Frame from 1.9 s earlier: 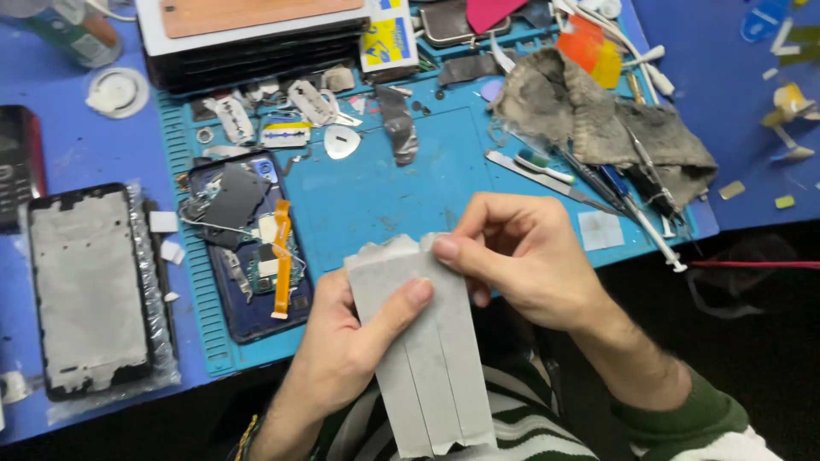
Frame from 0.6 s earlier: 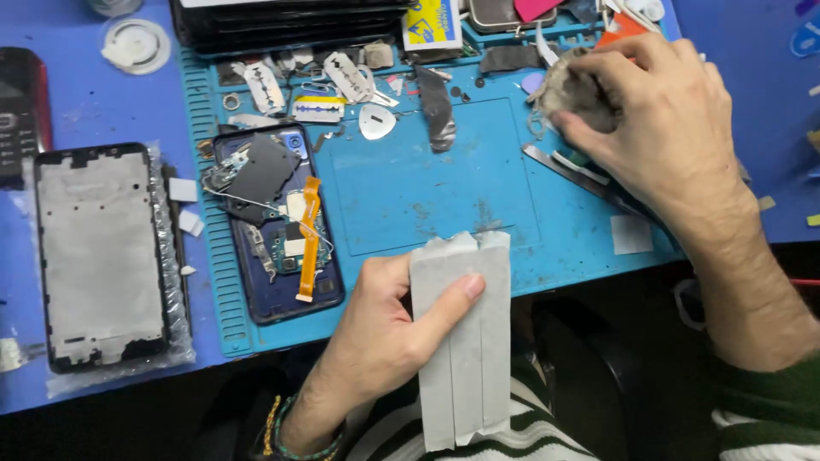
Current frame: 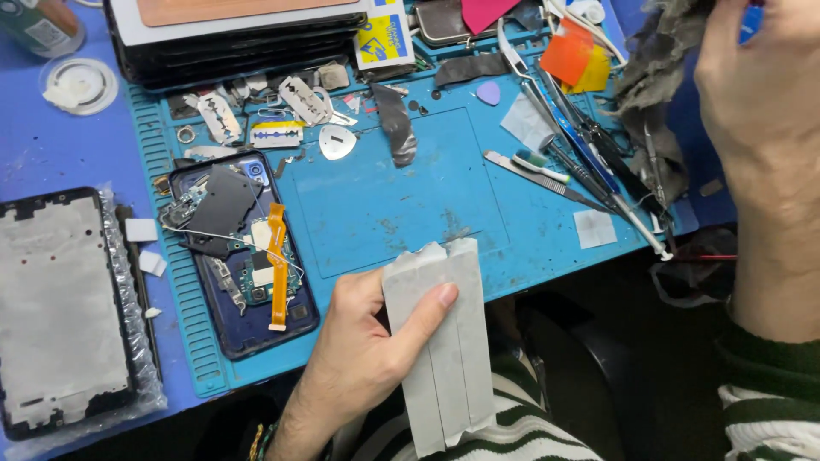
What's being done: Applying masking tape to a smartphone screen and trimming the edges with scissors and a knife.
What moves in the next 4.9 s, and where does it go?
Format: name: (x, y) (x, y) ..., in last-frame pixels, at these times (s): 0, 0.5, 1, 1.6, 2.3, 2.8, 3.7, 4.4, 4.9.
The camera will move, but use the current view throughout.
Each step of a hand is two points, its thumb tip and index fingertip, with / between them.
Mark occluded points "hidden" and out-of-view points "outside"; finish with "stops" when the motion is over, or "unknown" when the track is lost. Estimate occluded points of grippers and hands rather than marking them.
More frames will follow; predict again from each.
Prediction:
dirty grey rag: (656, 79) (599, 80) stops
small metal scissors: hidden hidden hidden hidden (615, 132) (647, 161) (496, 263) (497, 257) (555, 164)
metal spatula knife tool: (652, 156) hidden hidden (623, 55) (541, 112) stops
left hand: (443, 297)/(442, 307) (442, 290)/(440, 298) (444, 292)/(442, 302) (444, 295)/(444, 298) (413, 272)/(426, 257) (401, 257)/(425, 245) (432, 282)/(439, 264) (427, 286)/(439, 266) (431, 287)/(441, 257)
right hand: outside (676, 26)/(703, 25) (633, 131)/(626, 101) (631, 72)/(624, 64) (625, 147)/(615, 119) (633, 131)/(635, 114) (513, 297)/(509, 263) (516, 289)/(509, 252) (512, 226)/(524, 196)

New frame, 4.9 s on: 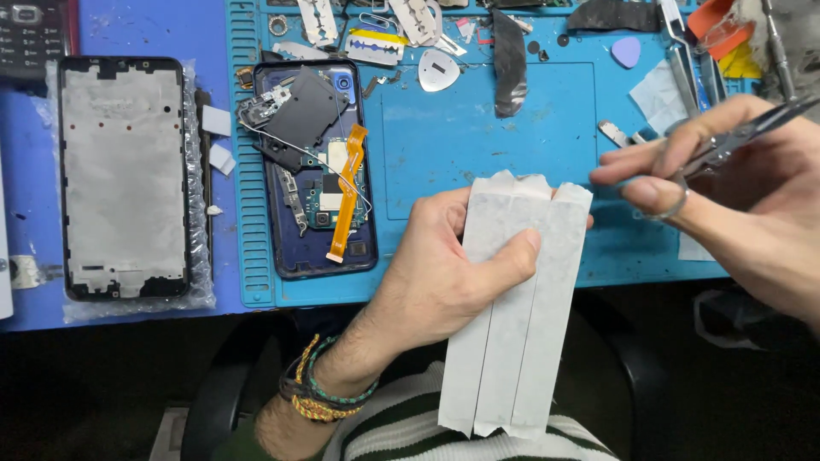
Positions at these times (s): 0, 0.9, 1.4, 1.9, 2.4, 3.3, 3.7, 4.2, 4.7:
phone screen covered in masking tape: (514, 307) (523, 307) (544, 300) (567, 303) (566, 281) (553, 297) stops
small metal scissors: (724, 147) (589, 332) (586, 360) (594, 354) (603, 343) (621, 213) stops
left hand: (528, 246)/(543, 219) (533, 248)/(550, 216) (531, 274)/(554, 208) (535, 257)/(561, 232) (537, 245)/(555, 231) (529, 244)/(539, 231) (534, 242)/(550, 202) (535, 241)/(551, 205) (535, 242)/(550, 214)
right hand: (627, 206)/(656, 176) (598, 289)/(577, 280) (604, 343)/(576, 330) (600, 348)/(582, 324) (615, 339)/(597, 298) (689, 189)/(692, 171) (690, 196)/(692, 174) (740, 180)/(759, 160) (744, 188)/(756, 171)

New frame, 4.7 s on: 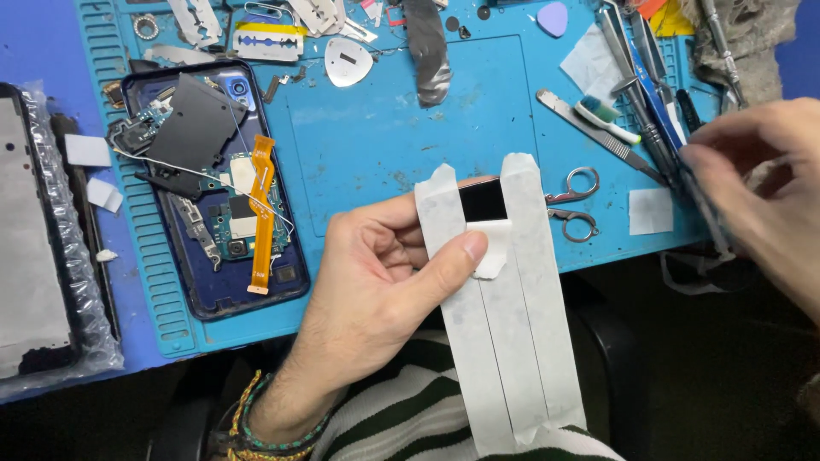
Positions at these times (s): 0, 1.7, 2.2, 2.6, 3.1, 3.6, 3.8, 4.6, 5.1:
phone screen covered in masking tape: (501, 307) (511, 323) (499, 312) (504, 302) (501, 302) (498, 294) (500, 294) (501, 305) (502, 308)
dirty grey rag: (741, 51) (729, 24) (620, 67) stops
metal spatula knife tool: (721, 49) (721, 49) (666, 99) (601, 157) (473, 272) (504, 272) (504, 273) (497, 279) (509, 286)
left hand: (472, 254)/(487, 217) (482, 270)/(498, 218) (465, 258)/(478, 196) stops
right hand: (689, 155)/(698, 136) (721, 57)/(728, 30) unknown

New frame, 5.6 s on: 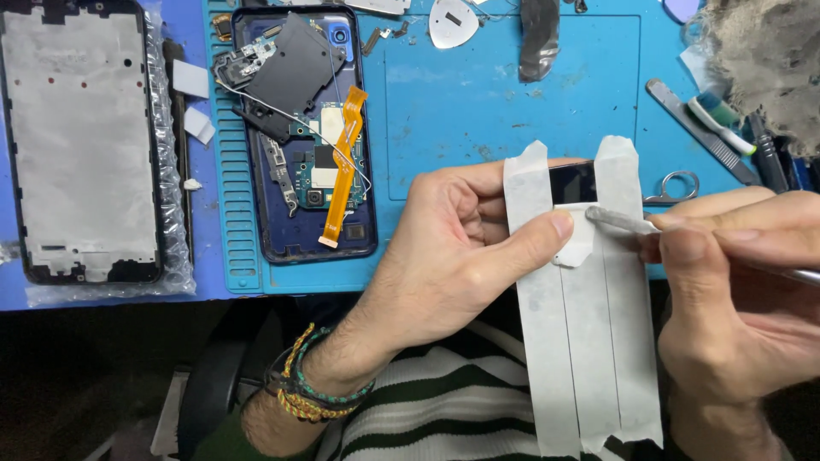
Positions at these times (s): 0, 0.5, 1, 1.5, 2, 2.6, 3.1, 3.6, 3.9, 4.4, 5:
phone screen covered in masking tape: (583, 300) (586, 288) (577, 319) (576, 320) (573, 313) (576, 319) (562, 342) (581, 336) (561, 333) (547, 293) (547, 314)
small metal scissors: (669, 192) (669, 192) (669, 192) (669, 192) (669, 192) (669, 192) (669, 192) (669, 192) (669, 192) (669, 192) (668, 222)
metal spatula knife tool: (717, 251) (687, 205) (657, 161) (681, 139) (714, 143) (685, 151) (690, 170) (748, 181) outside outside outside
left hand: (560, 234)/(578, 182) (564, 234)/(588, 161) (572, 251)/(595, 174) (588, 300)/(606, 188) (581, 252)/(590, 237) (575, 244)/(587, 229) (559, 214)/(539, 263) (569, 253)/(581, 246) (573, 252)/(582, 226) (532, 178)/(572, 155) (579, 234)/(610, 221)
right hand: (692, 226)/(750, 229) outside/(773, 229) (601, 255)/(645, 140) (599, 226)/(653, 125) (623, 203)/(664, 121) (607, 187)/(652, 129) (602, 213)/(651, 135) (654, 204)/(720, 136) outside (811, 168)/outside (694, 256)/(684, 206)

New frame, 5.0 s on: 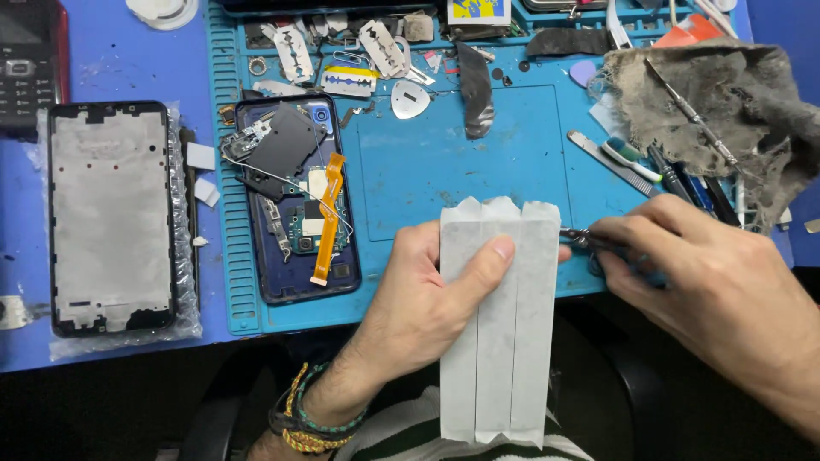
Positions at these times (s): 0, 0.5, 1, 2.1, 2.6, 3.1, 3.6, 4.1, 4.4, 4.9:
small metal scissors: (589, 241) (585, 258) (569, 249) (568, 245) (580, 253) (582, 253) (585, 264) (586, 264) (595, 257) (588, 261)
left hand: (508, 254)/(536, 243) (502, 255)/(520, 250) (503, 259)/(513, 252) (501, 259)/(508, 260) (510, 276)/(531, 270) (510, 281)/(528, 271) (515, 287)/(523, 282) (516, 288)/(519, 288) (518, 287)/(537, 281) (523, 298)/(529, 277)
right hand: (622, 268)/(604, 228) (591, 301)/(593, 260) (575, 289)/(587, 251) (585, 282)/(585, 249) (603, 290)/(600, 254) (615, 277)/(613, 247) (622, 292)/(613, 253) (629, 287)/(615, 247) (636, 283)/(631, 251) (629, 285)/(616, 244)

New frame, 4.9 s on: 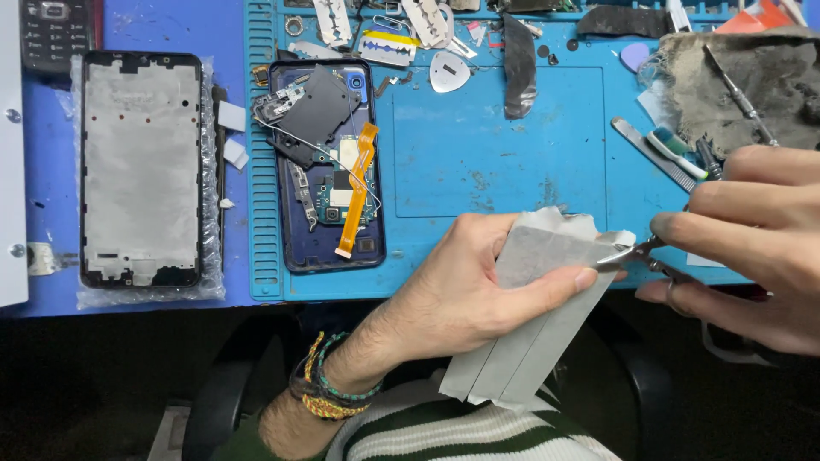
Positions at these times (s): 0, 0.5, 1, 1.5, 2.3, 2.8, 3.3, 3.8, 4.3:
small metal scissors: (643, 252) (666, 257) (642, 260) (645, 255) (651, 266) (646, 268) (644, 254) (627, 264) (636, 252)
left hand: (574, 284)/(578, 264) (575, 284)/(579, 264) (577, 288)/(579, 271) (575, 288)/(576, 274) (581, 297)/(574, 286) (583, 294)/(574, 292) (578, 290)/(576, 281) (586, 295)/(584, 283) (578, 288)/(585, 271)
right hand: (671, 285)/(663, 241) (684, 316)/(684, 246) (667, 303)/(661, 254) (674, 295)/(672, 258) (672, 309)/(666, 258) (670, 301)/(665, 264) (667, 293)/(666, 255) (653, 299)/(658, 267) (655, 290)/(653, 265)

